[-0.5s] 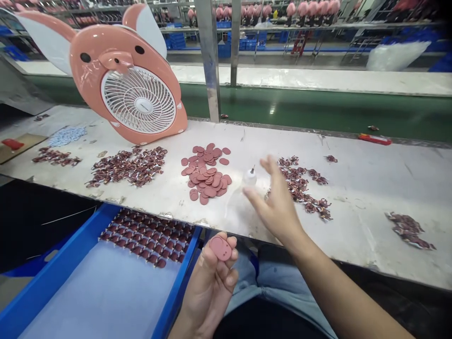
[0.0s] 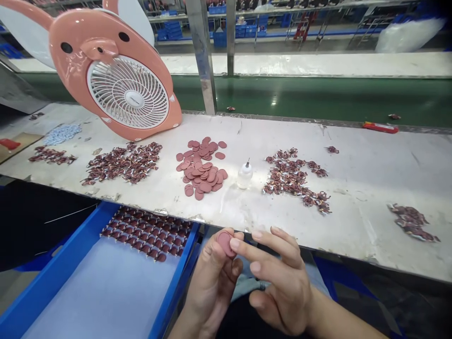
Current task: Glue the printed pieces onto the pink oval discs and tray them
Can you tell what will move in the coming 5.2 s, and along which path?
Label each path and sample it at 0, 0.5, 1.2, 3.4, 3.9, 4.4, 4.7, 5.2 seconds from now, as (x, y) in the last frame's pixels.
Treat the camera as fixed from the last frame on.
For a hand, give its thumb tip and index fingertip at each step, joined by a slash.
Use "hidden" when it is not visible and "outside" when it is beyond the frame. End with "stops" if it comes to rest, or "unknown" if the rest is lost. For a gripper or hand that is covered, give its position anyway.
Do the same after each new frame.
pink oval disc: (227, 245) (231, 250) (231, 251) hidden hidden (244, 248) (261, 272) (258, 284)
maroon printed figure piece: hidden hidden hidden hidden hidden (321, 191) (289, 257) (273, 281)
maroon printed figure piece: (231, 109) (231, 109) (231, 109) (303, 130) (299, 150) (319, 144) stops
left hand: (215, 245)/(225, 234) (227, 256)/(234, 241) (222, 254)/(233, 240) unknown
right hand: (248, 296)/(245, 275) (243, 246)/(247, 270) (244, 245)/(253, 283) (303, 126)/(303, 122) (294, 151)/(291, 146) (327, 189)/(304, 186) (290, 265)/(278, 252) (280, 294)/(264, 289)

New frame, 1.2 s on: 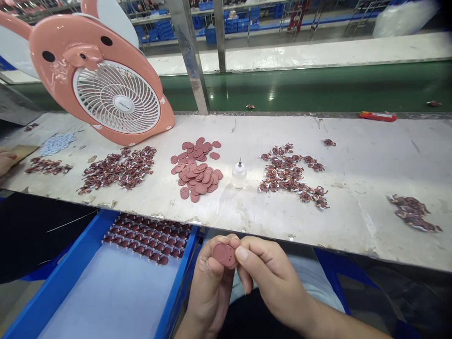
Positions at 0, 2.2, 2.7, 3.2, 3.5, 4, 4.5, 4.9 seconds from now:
pink oval disc: (225, 255) hidden hidden (239, 250) (255, 275) (252, 287) (257, 287) (257, 285)
maroon printed figure piece: hidden hidden hidden (315, 189) (281, 259) (266, 286) (267, 292) (265, 293)
maroon printed figure piece: (250, 107) (298, 125) (295, 145) (315, 138) stops
right hand: (236, 248)/(247, 287) (298, 120)/(298, 117) (289, 147)/(287, 142) (320, 187)/(299, 184) (283, 268)/(270, 255) (273, 298)/(256, 295) (278, 300)/(253, 300) (276, 303)/(262, 311)

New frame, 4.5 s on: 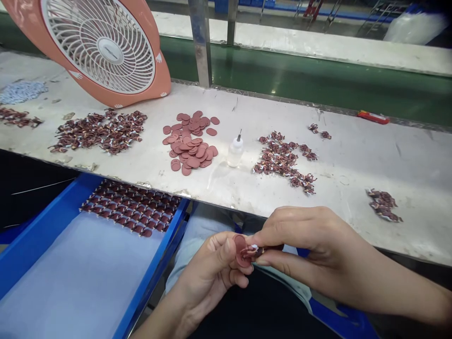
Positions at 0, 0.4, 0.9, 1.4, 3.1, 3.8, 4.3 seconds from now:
pink oval disc: (242, 250) (241, 250) (240, 250) (238, 246) (240, 250) (237, 234) (237, 231)
maroon printed figure piece: (252, 251) (250, 253) (244, 251) (242, 248) (250, 267) (242, 239) (240, 234)
left hand: (233, 238)/(244, 254) (235, 239)/(245, 250) (234, 240)/(242, 250) (232, 236)/(240, 246) (238, 248)/(248, 248) (235, 223)/(244, 231) (234, 223)/(237, 230)
right hand: (262, 260)/(239, 256) (259, 262)/(246, 267) (253, 255)/(252, 269) (254, 248)/(254, 262) (263, 260)/(239, 257) (251, 239)/(237, 243) (248, 235)/(235, 238)

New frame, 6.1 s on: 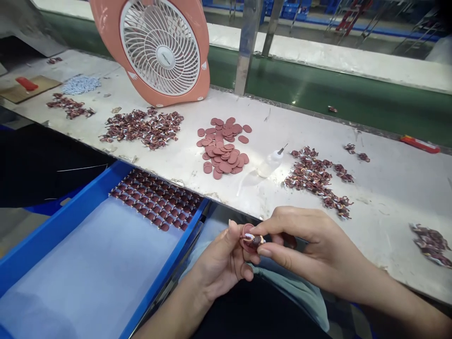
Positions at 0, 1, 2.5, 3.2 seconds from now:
pink oval disc: (249, 237) (161, 226) (168, 230) hidden
maroon printed figure piece: (253, 240) (152, 230) hidden hidden
left hand: (235, 221)/(255, 237) (159, 228)/(160, 228) (170, 231)/(166, 229) (223, 171)/(222, 163)
right hand: (261, 243)/(250, 237) (233, 250)/(224, 247) (250, 244)/(240, 235) (259, 165)/(267, 156)

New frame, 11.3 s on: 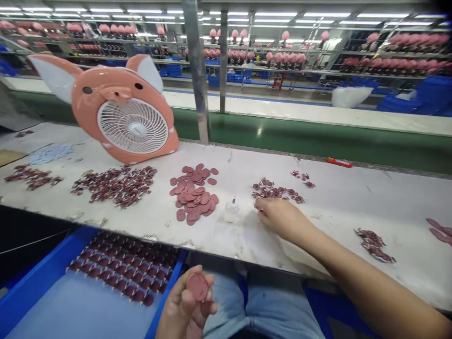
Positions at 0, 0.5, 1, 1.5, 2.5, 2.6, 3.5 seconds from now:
pink oval disc: hidden (236, 294) (238, 308) (238, 306) (235, 302) (234, 302) (228, 306)
maroon printed figure piece: (257, 204) (271, 271) (247, 299) (244, 304) (240, 299) (238, 298) (238, 325)
right hand: (252, 213)/(254, 209) (271, 271)/(259, 262) (253, 307)/(240, 300) (253, 307)/(245, 312) (252, 305)/(240, 308) (249, 303)/(241, 309) (247, 321)/(229, 315)

